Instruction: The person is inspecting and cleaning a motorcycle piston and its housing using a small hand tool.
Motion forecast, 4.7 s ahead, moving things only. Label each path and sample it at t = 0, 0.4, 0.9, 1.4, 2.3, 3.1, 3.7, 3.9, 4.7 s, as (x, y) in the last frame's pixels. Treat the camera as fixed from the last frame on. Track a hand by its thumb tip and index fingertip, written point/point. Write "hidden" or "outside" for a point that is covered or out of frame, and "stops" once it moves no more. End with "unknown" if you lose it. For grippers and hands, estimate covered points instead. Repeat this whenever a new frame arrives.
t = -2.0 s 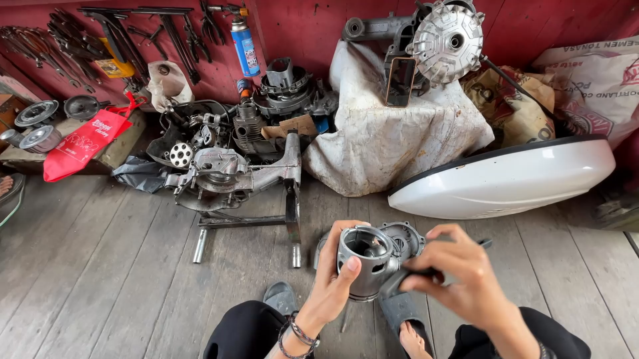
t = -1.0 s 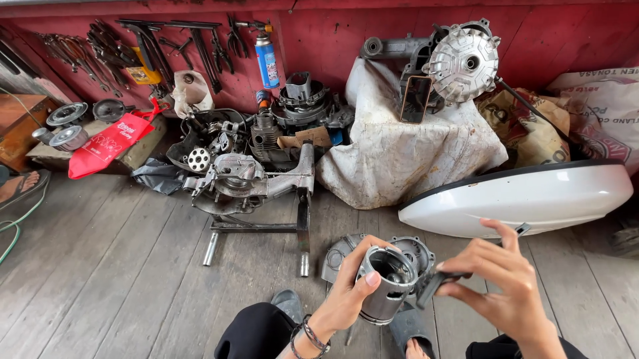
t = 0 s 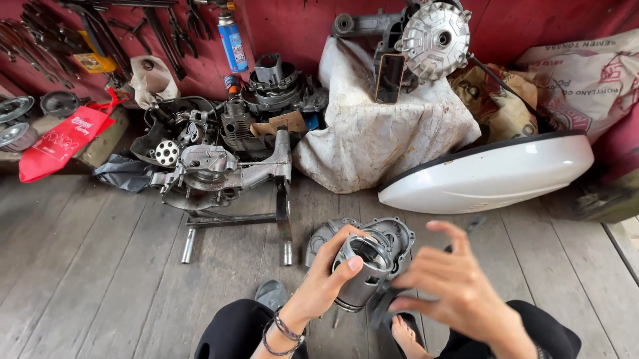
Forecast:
silver metal piston: (360, 271) (359, 267) (362, 266) (356, 262) (369, 255) (367, 261) (345, 269) (344, 268) (324, 271)
flat dark gray hand file: (419, 271) (433, 261) (418, 268) (420, 277) (429, 267) (437, 266) (404, 286) (412, 273) (388, 260)
left hand: (360, 261)/(370, 246) (359, 261)/(367, 241) (356, 258)/(369, 241) (350, 251)/(363, 238) (371, 266)/(372, 220) (380, 273)/(362, 227) (357, 287)/(332, 231) (360, 291)/(348, 243) (335, 260)/(341, 243)
right hand: (390, 300)/(402, 289) (397, 286)/(407, 270) (392, 297)/(403, 273) (389, 294)/(404, 282) (396, 286)/(407, 268) (407, 280)/(418, 269) (376, 311)/(385, 295) (390, 299)/(391, 271) (381, 274)/(381, 260)

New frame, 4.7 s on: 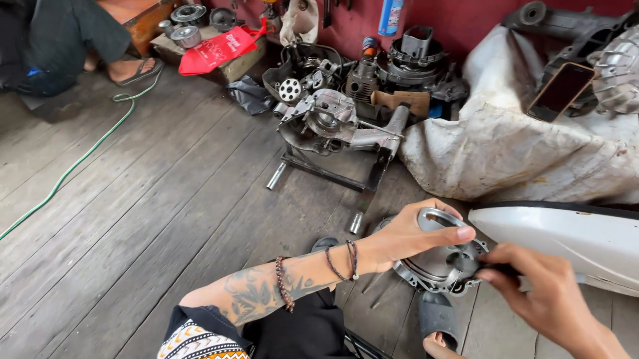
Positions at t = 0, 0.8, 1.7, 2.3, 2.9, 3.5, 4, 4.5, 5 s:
silver metal piston: (437, 242) (466, 225) (477, 216) (476, 224) (481, 228) (483, 224) (479, 214) (494, 231) (494, 225)
flat dark gray hand file: (499, 267) (500, 284) (530, 275) (510, 284) (532, 277) (539, 281) (526, 302) (547, 301) (551, 301)
left hand: (463, 235)/(461, 226) (498, 242)/(494, 204) (505, 240)/(490, 187) (494, 231)/(489, 193) (500, 253)/(494, 197) (505, 257)/(495, 194) (504, 246)/(492, 184) (517, 271)/(509, 202) (515, 261)/(505, 197)
right hand: (484, 277)/(492, 263) (479, 278)/(495, 272) (504, 263)/(524, 269) (489, 275)/(504, 277) (514, 265)/(526, 268) (531, 247)/(536, 259) (517, 257)/(519, 265) (543, 246)/(544, 260) (541, 246)/(542, 260)

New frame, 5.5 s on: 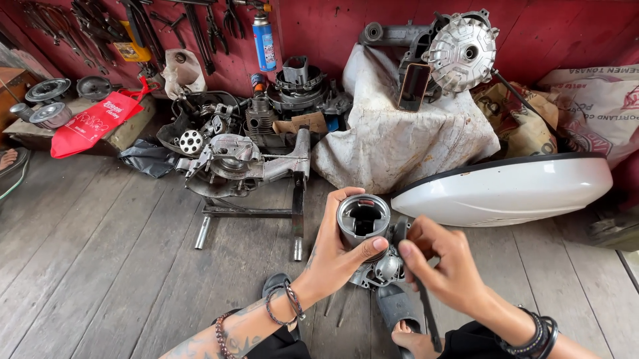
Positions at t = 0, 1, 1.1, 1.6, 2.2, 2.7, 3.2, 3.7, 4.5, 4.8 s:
silver metal piston: (364, 225) (367, 223) (361, 220) (367, 235) (367, 238) (364, 236) (365, 239) (367, 244) stops
flat dark gray hand file: (418, 282) (416, 265) (415, 272) (421, 242) (435, 254) (428, 267) (432, 260) (438, 254) (437, 257) (440, 253)
left hand: (386, 244)/(363, 192) (367, 222)/(358, 186) (363, 216)/(355, 186) (360, 209)/(379, 210) (368, 218)/(379, 215) (368, 219)/(376, 214) (368, 222)/(376, 218) stops
right hand: (401, 246)/(410, 257) (400, 238)/(411, 243) (395, 249)/(406, 251) (403, 245)/(406, 235) (402, 256)/(411, 251) (392, 278)/(400, 269) (396, 269)/(403, 258) (402, 262)/(408, 253) (405, 264)/(411, 254) (406, 258)/(414, 249)

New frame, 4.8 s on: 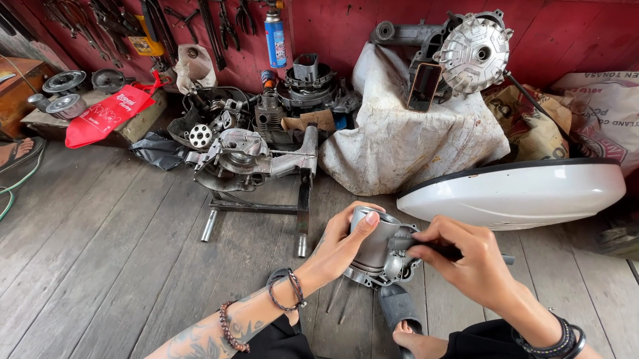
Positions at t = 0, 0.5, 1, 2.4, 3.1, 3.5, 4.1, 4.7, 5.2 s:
silver metal piston: (373, 240) (371, 241) (354, 241) (320, 253) (324, 254) (321, 256) (322, 254) (332, 290) (342, 316)
flat dark gray hand file: (446, 250) (434, 269) (427, 247) (372, 267) (385, 265) (387, 246) (378, 271) (378, 309) (374, 328)
left hand: (374, 217)/(383, 219) (375, 221)/(383, 221) (355, 217)/(367, 222) (314, 223)/(332, 235) (319, 228)/(333, 235) (313, 223)/(330, 238) (319, 225)/(318, 246) (316, 267)/(345, 267) (337, 298)/(353, 291)
right hand: (412, 254)/(421, 246) (399, 278)/(406, 270) (393, 253)/(401, 245) (349, 285)/(350, 271) (353, 279)/(353, 264) (364, 253)/(366, 241) (349, 283)/(351, 271) (356, 310)/(364, 302) (369, 329)/(374, 327)

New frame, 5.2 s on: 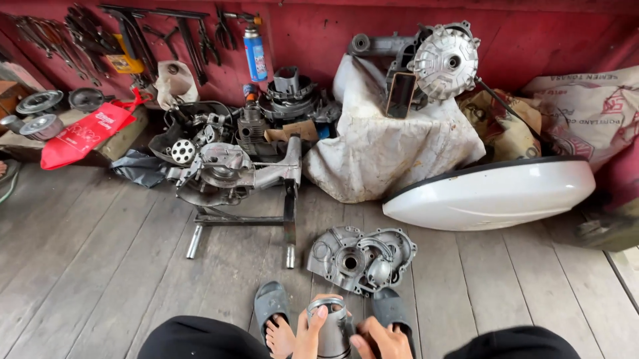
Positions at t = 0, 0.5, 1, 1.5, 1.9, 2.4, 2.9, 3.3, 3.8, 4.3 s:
silver metal piston: (329, 327) (320, 314) (334, 309) (335, 313) (312, 318) (332, 319) (343, 318) (344, 318) (346, 319) (350, 321)
flat dark gray hand file: (361, 337) (348, 346) (368, 329) (373, 335) (369, 351) (419, 312) (418, 331) (410, 338) (400, 343) (415, 334)
left hand: (324, 309)/(340, 300) (334, 311)/(324, 288) (343, 305)/(339, 277) (340, 310)/(336, 280) (313, 327)/(308, 280) (343, 336)/(343, 284) (348, 324)/(344, 280) (356, 326)/(341, 279) (358, 326)/(342, 281) (358, 325)/(349, 283)
right hand: (357, 338)/(361, 336) (344, 348)/(357, 348) (366, 330)/(368, 327) (356, 328)/(361, 328) (348, 341)/(356, 341) (419, 307)/(407, 308) (381, 346)/(393, 334) outside/(382, 347) outside/(373, 353) outside/(394, 342)

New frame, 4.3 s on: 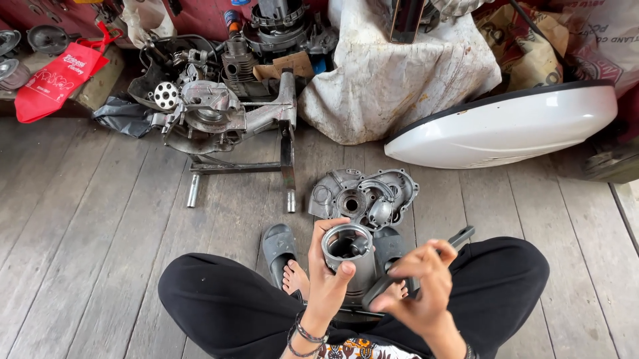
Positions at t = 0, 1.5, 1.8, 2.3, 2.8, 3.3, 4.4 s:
silver metal piston: (349, 258) (395, 243) (382, 217) (356, 166) (348, 174) (365, 213) (354, 230)
flat dark gray hand file: (415, 267) (452, 229) (438, 205) (400, 157) (390, 177) (414, 221) (413, 215)
left hand: (357, 262)/(348, 221) (376, 220)/(399, 208) (372, 198)/(386, 187) (345, 148)/(358, 144) (340, 158)/(349, 150) (363, 198)/(366, 184) (349, 208)/(362, 198)
right hand: (365, 301)/(394, 275) (407, 252)/(440, 234) (397, 226)/(425, 210) (372, 171)/(387, 159) (370, 186)/(381, 181) (397, 224)/(405, 221) (378, 226)/(397, 222)

